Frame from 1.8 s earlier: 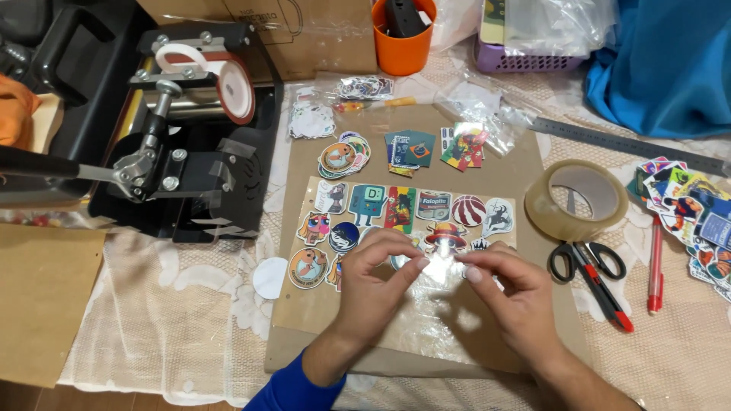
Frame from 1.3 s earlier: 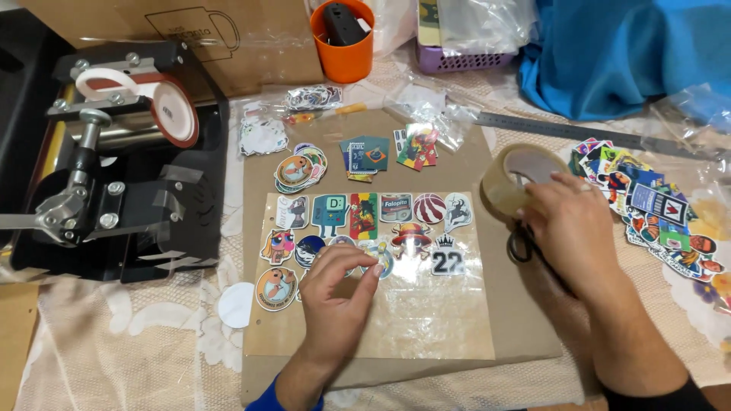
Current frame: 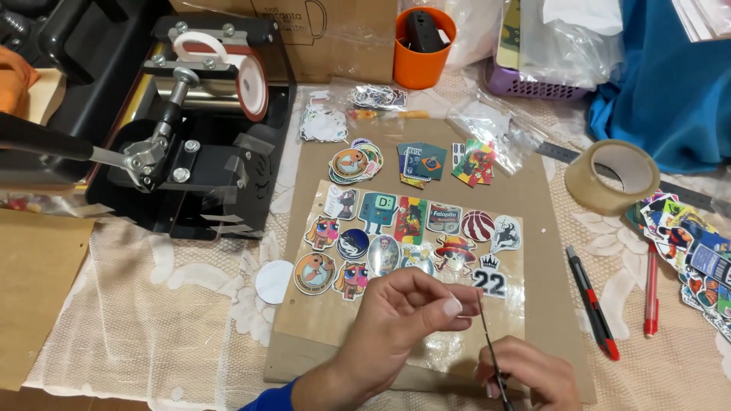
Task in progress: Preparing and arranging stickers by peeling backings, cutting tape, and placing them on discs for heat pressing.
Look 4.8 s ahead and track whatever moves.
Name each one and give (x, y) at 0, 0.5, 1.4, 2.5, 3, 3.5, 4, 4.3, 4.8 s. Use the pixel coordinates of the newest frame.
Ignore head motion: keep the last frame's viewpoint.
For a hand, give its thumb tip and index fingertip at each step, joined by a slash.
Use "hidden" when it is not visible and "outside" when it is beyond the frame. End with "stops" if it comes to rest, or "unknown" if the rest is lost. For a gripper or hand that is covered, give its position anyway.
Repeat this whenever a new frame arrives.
black-handled scissors: (493, 360) (491, 352) (484, 339) (472, 321) (546, 268) stops
round white-backed sticker: (274, 281) (274, 281) (274, 281) (274, 281) (277, 277) (265, 307) (369, 335) (399, 327) (404, 310)
small strip of clear tape: (472, 299) (465, 293) (446, 295) hidden hidden hidden (321, 339) (295, 324) (351, 295)
left hand: (456, 305)/(450, 304) (448, 298)/(443, 296) (439, 296)/(436, 291) (319, 292)/(315, 285) (277, 300)/(246, 239) (249, 314)/(200, 295) (328, 342)/(258, 266) (295, 327)/(241, 263) (325, 306)/(297, 251)
right hand: outside/(475, 384) (460, 399)/(468, 376) (449, 377)/(469, 349) (497, 342)/(478, 309) (552, 301)/(560, 259) (543, 279)/(559, 242) (384, 330)/(376, 301) (409, 317)/(405, 296) (384, 293)/(375, 290)

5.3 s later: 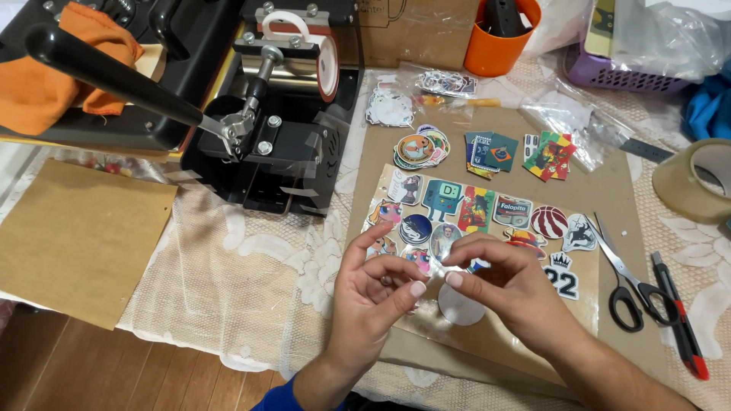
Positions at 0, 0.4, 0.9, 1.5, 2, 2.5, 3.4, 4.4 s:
small strip of clear tape: (434, 277) (435, 276) (433, 277) (445, 290) hidden hidden hidden hidden
left hand: (420, 285)/(392, 225) (421, 275)/(372, 214) (420, 281)/(361, 216) (429, 309)/(423, 297) (393, 304)/(285, 274) (398, 329)/(304, 244) (230, 261)/(133, 283) (259, 270)/(182, 285)
right hand: (450, 277)/(446, 269) (451, 281)/(455, 274) (486, 296)/(457, 262) (458, 278)/(458, 289) (494, 266)/(475, 239) (451, 372)/(476, 295) (315, 224)/(325, 219) (386, 195)/(394, 182)

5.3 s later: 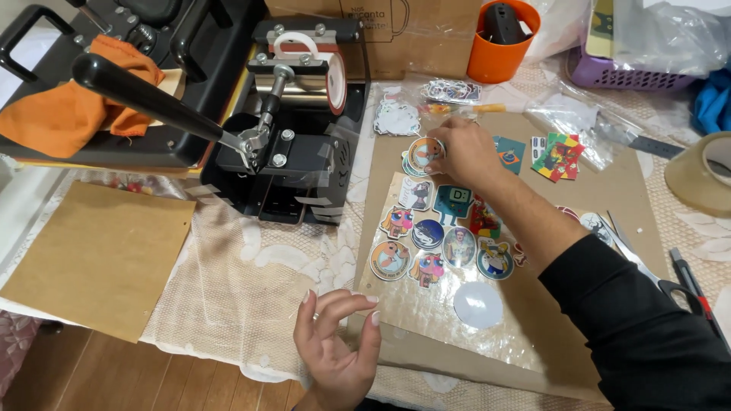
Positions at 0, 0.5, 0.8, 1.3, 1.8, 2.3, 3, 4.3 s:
round orange cartoon sticker with white back: (426, 153) (427, 158) (468, 208) (592, 287) (617, 294) (610, 302) (536, 321) (536, 321)
left hand: (372, 317)/(310, 296) (391, 323)/(332, 297) (409, 312)/(342, 266) (588, 308)/(507, 207) (614, 298)/(585, 250) (619, 308)/(510, 176) (528, 306)/(529, 296) (554, 289)/(546, 290)
right hand: (427, 169)/(430, 135) (435, 159)/(440, 156) (479, 214)/(495, 219) (614, 295)/(618, 297) (647, 308)/(630, 307) (643, 321)/(625, 317) (566, 303)/(550, 285) (582, 309)/(569, 290)

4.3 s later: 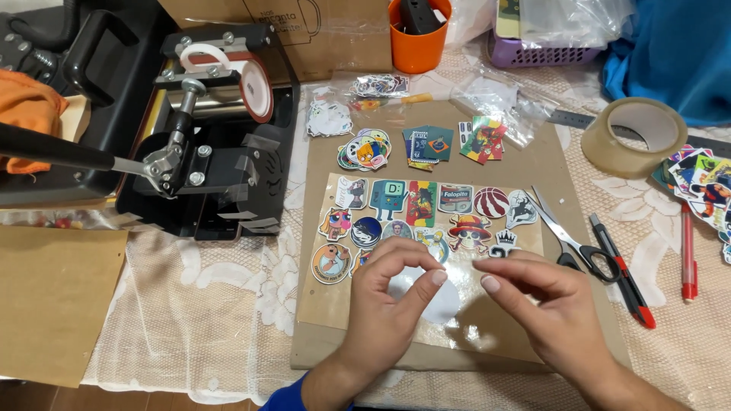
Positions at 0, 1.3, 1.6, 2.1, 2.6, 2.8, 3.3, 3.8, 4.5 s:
black-handled scissors: (569, 242) (530, 324) (523, 322) (518, 321) (533, 299) (529, 294) (522, 293) (508, 254) (508, 254)
left hand: (444, 270)/(439, 272) (497, 263)/(501, 260) (492, 256)/(498, 249) (489, 254)/(494, 247) (466, 245)/(468, 245) (458, 240)/(447, 197) (472, 245)/(454, 194) (364, 229)/(355, 220) (352, 226)/(313, 215)
right hand: (486, 284)/(475, 266) (496, 366)/(514, 327) (491, 362)/(510, 328) (484, 349)/(504, 325) (505, 314)/(531, 301) (519, 298)/(538, 292) (524, 307)/(531, 289) (562, 241)/(543, 219) (380, 143)/(375, 134)

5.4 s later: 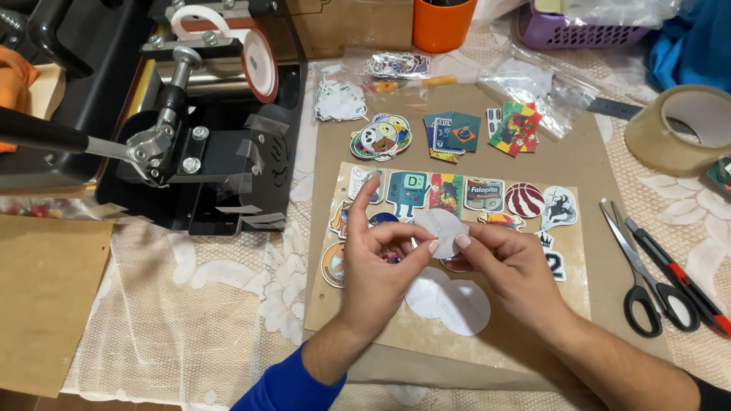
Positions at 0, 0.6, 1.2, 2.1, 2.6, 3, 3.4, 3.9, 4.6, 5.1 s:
round white-backed sticker: (440, 233) (437, 245) (465, 289) (465, 289) (465, 289) (465, 289) (465, 289) (465, 289) (465, 289) hidden
round bear cartoon sticker with white back: (378, 138) (378, 138) (371, 142) (366, 140) (407, 146) (448, 226) (451, 234) (448, 242) (442, 246) (466, 302)
left hand: (436, 244)/(377, 179) (440, 244)/(363, 170) (360, 206)/(359, 200) (350, 206)/(352, 201) (376, 208)/(380, 202) (441, 243)/(443, 236) (451, 247)/(444, 239) (439, 243)/(428, 220) (439, 249)/(431, 230) (465, 305)/(466, 291)
right hand: (460, 240)/(440, 228) (458, 253)/(437, 250) (377, 144)/(381, 133) (357, 150)/(378, 134) (422, 139)/(412, 138) (473, 223)/(449, 207) (473, 237)/(448, 212) (472, 249)/(448, 224) (461, 246)/(440, 225) (492, 286)/(482, 265)

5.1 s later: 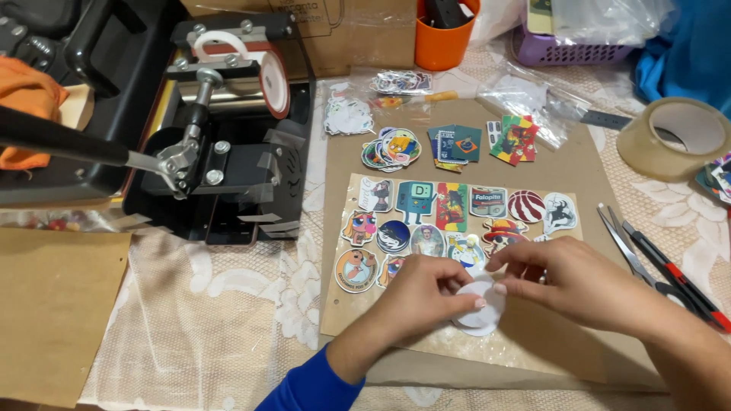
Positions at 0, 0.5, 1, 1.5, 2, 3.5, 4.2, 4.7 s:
black-handled scissors: (632, 257) (632, 257) (632, 257) (632, 257) (632, 257) (646, 263) (558, 384) (551, 382)
round bear cartoon sticker with white back: (477, 301) (463, 304) (463, 304) (463, 304) (463, 304) (463, 304) (463, 304) hidden
small strip of clear tape: hidden (283, 135) (281, 135) (361, 189) (466, 262) (455, 262) (525, 326) (518, 318)
left hand: (477, 304)/(477, 291) (458, 270)/(445, 268) (445, 261)/(440, 253) (420, 225)/(424, 221) (453, 261)/(452, 252) (452, 264)/(447, 260) (509, 325)/(518, 316) (503, 312)/(508, 305)
right hand: (502, 285)/(492, 267) (310, 189)/(307, 182) (295, 137)/(303, 145) (378, 189)/(370, 185) (493, 257)/(470, 258) (675, 307)/(662, 264) outside/(537, 406) (511, 391)/(530, 396)

